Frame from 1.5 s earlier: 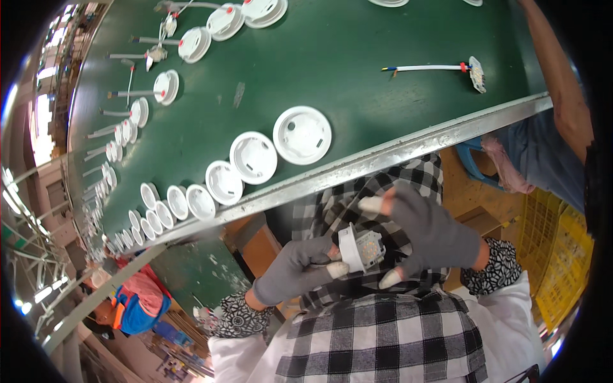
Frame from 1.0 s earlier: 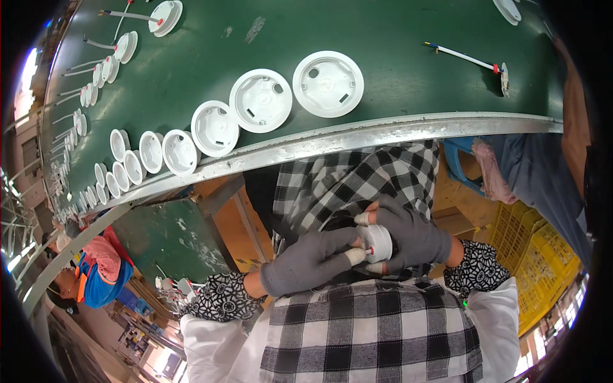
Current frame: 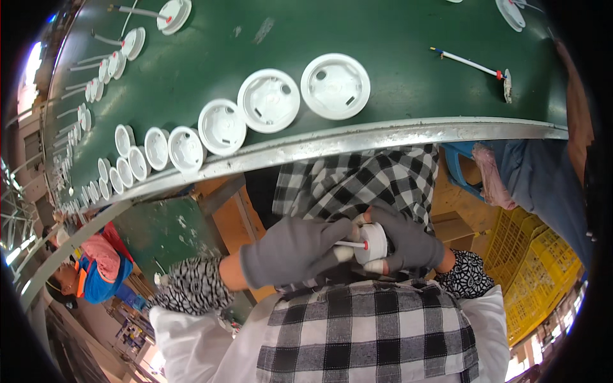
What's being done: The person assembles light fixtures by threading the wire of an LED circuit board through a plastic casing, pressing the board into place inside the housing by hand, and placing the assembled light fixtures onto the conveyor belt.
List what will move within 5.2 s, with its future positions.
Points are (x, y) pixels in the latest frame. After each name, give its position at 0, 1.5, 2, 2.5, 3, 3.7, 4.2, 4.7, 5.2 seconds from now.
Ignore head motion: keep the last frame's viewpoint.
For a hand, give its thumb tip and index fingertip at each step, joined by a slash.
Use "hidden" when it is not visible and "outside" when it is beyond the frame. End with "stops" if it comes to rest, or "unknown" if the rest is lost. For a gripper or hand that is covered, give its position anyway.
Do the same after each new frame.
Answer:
round white plastic casing: (372, 243) (340, 248) (338, 253) (336, 242) (344, 249) (341, 244) (338, 242) (375, 252) outside
left hand: (347, 264)/(347, 240) (345, 282)/(344, 216) (331, 252)/(340, 233) (334, 244)/(341, 212) (356, 280)/(346, 217) (353, 276)/(342, 214) (348, 274)/(335, 214) (343, 276)/(334, 210) unknown
right hand: (365, 271)/(356, 224) (365, 265)/(354, 254) (355, 256)/(343, 224) (350, 241)/(338, 220) (336, 246)/(331, 232) (338, 248)/(328, 225) (337, 246)/(332, 223) (382, 231)/(367, 192) (454, 14)/outside

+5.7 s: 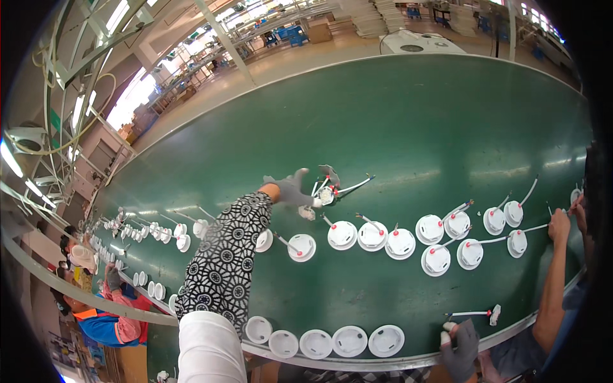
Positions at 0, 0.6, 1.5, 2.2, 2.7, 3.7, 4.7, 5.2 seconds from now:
LED board with white wire: (495, 315) (495, 315) (495, 315) (495, 315) (495, 315) (391, 365) (388, 375) (449, 360)
bunch of LED boards with white wires: (306, 209) (288, 195) (270, 276) stops
LED board with white wire: hidden (306, 159) (242, 308) stops
bunch of LED boards with white wires: (327, 192) (327, 192) (327, 192) (328, 203) (229, 257) (220, 280) stops
left hand: (313, 207)/(299, 174) (298, 184)/(297, 178) (257, 178)/(259, 168) (326, 208)/(319, 196) (225, 254)/(233, 241) outside/(362, 373) outside/(315, 381) (318, 338)/(338, 333)
right hand: (444, 340)/(446, 331) (433, 341)/(434, 335) (433, 342)/(434, 337) (429, 348)/(432, 340) (438, 340)/(441, 331) (397, 378)/(389, 373) (389, 373)/(382, 377) (454, 361)/(445, 354)

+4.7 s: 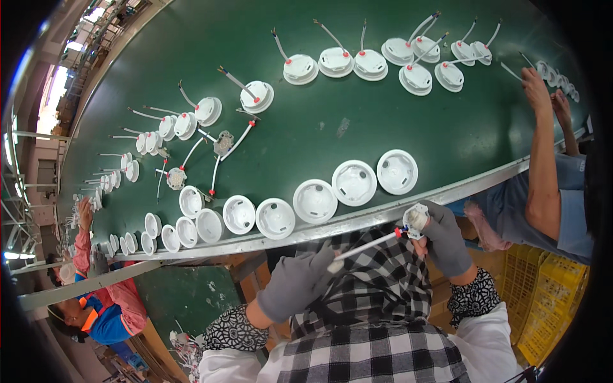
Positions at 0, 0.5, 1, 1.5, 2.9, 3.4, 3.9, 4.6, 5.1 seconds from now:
LED board with white wire: (416, 219) (473, 192) (491, 181) (469, 167) (473, 166) (478, 167) (471, 159) (452, 174) (415, 185)
round white plastic casing: (354, 183) (354, 183) (173, 217) (177, 297) (167, 300) stops
round white plastic casing: (315, 201) (318, 201) (189, 266) (196, 310) (165, 324) (165, 324) (165, 324) (165, 324) hidden
round white plastic casing: (275, 218) (275, 218) (275, 218) (275, 218) (275, 218) (275, 218) (275, 218) (275, 218) (298, 232)
bunch of round white plastic casings: (195, 220) (195, 220) (195, 220) (195, 220) (195, 220) (202, 219) (190, 278) (182, 303) (182, 303)
left hand: (335, 268)/(330, 257) (311, 194)/(334, 176) (186, 256)/(183, 231) (187, 312)/(176, 302) (200, 229)/(190, 214) (214, 222)/(205, 209) (199, 287)/(189, 279) (212, 255)/(189, 240) (316, 258)/(292, 207)
right hand: (416, 215)/(407, 225) (478, 192)/(465, 185) (489, 200)/(484, 177) (472, 168)/(459, 152) (477, 174)/(463, 154) (477, 175)/(464, 160) (471, 164)/(458, 148) (455, 178)/(440, 162) (420, 189)/(402, 174)

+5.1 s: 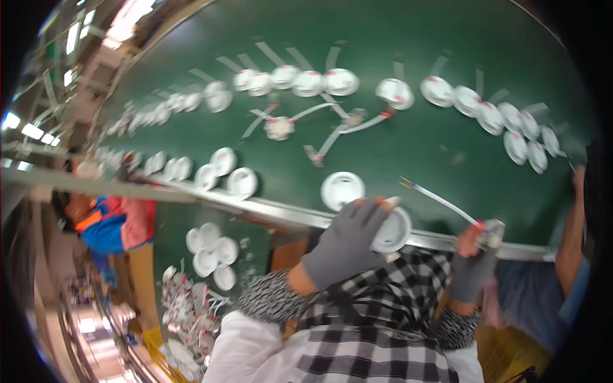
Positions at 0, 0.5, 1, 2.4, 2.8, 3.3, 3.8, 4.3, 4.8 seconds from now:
LED board with white wire: (490, 234) (454, 232) (454, 253) (387, 265) (380, 275) (373, 280) (385, 290) hidden hidden
round white plastic casing: (390, 230) (421, 267) (402, 275) (371, 262) (377, 272) (372, 276) (379, 285) (375, 313) (372, 315)
left hand: (388, 260)/(397, 207) (417, 301)/(415, 252) (392, 300)/(398, 250) (372, 286)/(378, 240) (360, 284)/(368, 250) (350, 283)/(357, 268) (350, 298)/(357, 286) (355, 326)/(362, 320) (354, 325)/(358, 325)
right hand: (493, 238)/(486, 221) (457, 231)/(448, 236) (449, 254)/(448, 240) (382, 290)/(402, 249) (373, 293)/(400, 245) (373, 300)/(400, 252) (374, 310)/(395, 255) (369, 335)/(372, 299) (367, 338)/(368, 303)

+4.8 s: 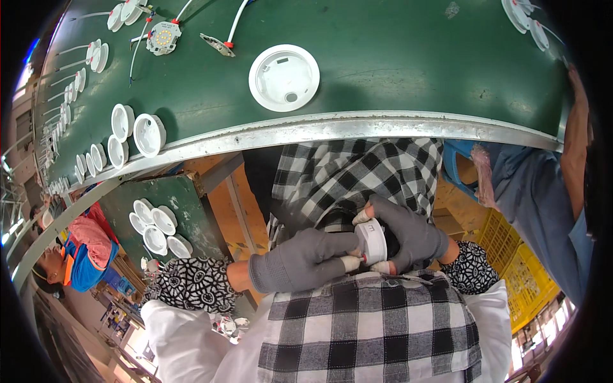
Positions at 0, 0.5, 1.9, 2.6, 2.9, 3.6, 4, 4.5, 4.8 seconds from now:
LED board with white wire: hidden hidden (354, 251) (349, 237) (342, 234) (349, 236) (340, 233) stops
round white plastic casing: (372, 242) (380, 225) (352, 251) (352, 237) (341, 235) (351, 237) (343, 235) stops
left hand: (353, 265)/(358, 260) (356, 254)/(360, 229) (348, 301)/(359, 215) (344, 235)/(352, 204) (330, 228)/(343, 205) (357, 282)/(351, 204) (352, 274)/(337, 200) stops
right hand: (375, 273)/(360, 223) (382, 249)/(361, 206) (384, 271)/(364, 262) (378, 246)/(371, 240) (370, 242)/(366, 228) (352, 231)/(335, 209) (342, 234)/(329, 210) (344, 232)/(334, 209) (344, 231)/(335, 205)

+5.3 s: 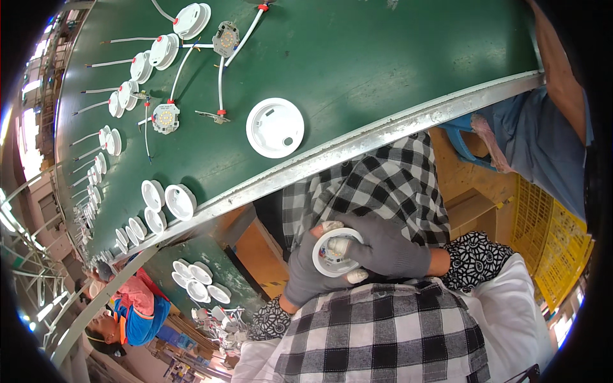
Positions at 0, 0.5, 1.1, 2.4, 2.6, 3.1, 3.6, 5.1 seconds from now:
round white plastic casing: (337, 252) (342, 244) outside outside stops
round white plastic casing: (275, 127) (275, 127) (275, 127) (275, 127) (275, 127) (275, 127) (275, 127) (264, 208)
LED board with white wire: (214, 117) (214, 117) (214, 117) (330, 137) (294, 145) (354, 183) (390, 163) (422, 196)
left hand: (363, 276)/(329, 223) (367, 268)/(339, 209) (239, 184)/(206, 159) (243, 177)/(262, 159) (277, 197)/(307, 191) (298, 233)/(298, 229) (274, 244)/(275, 235) (287, 233)/(228, 183)
right hand: (343, 249)/(333, 224) (342, 250)/(320, 218) outside (347, 123)/(338, 113) (342, 136)/(330, 119) (330, 196)/(335, 196) (376, 160)/(374, 168) (399, 216)/(380, 189)

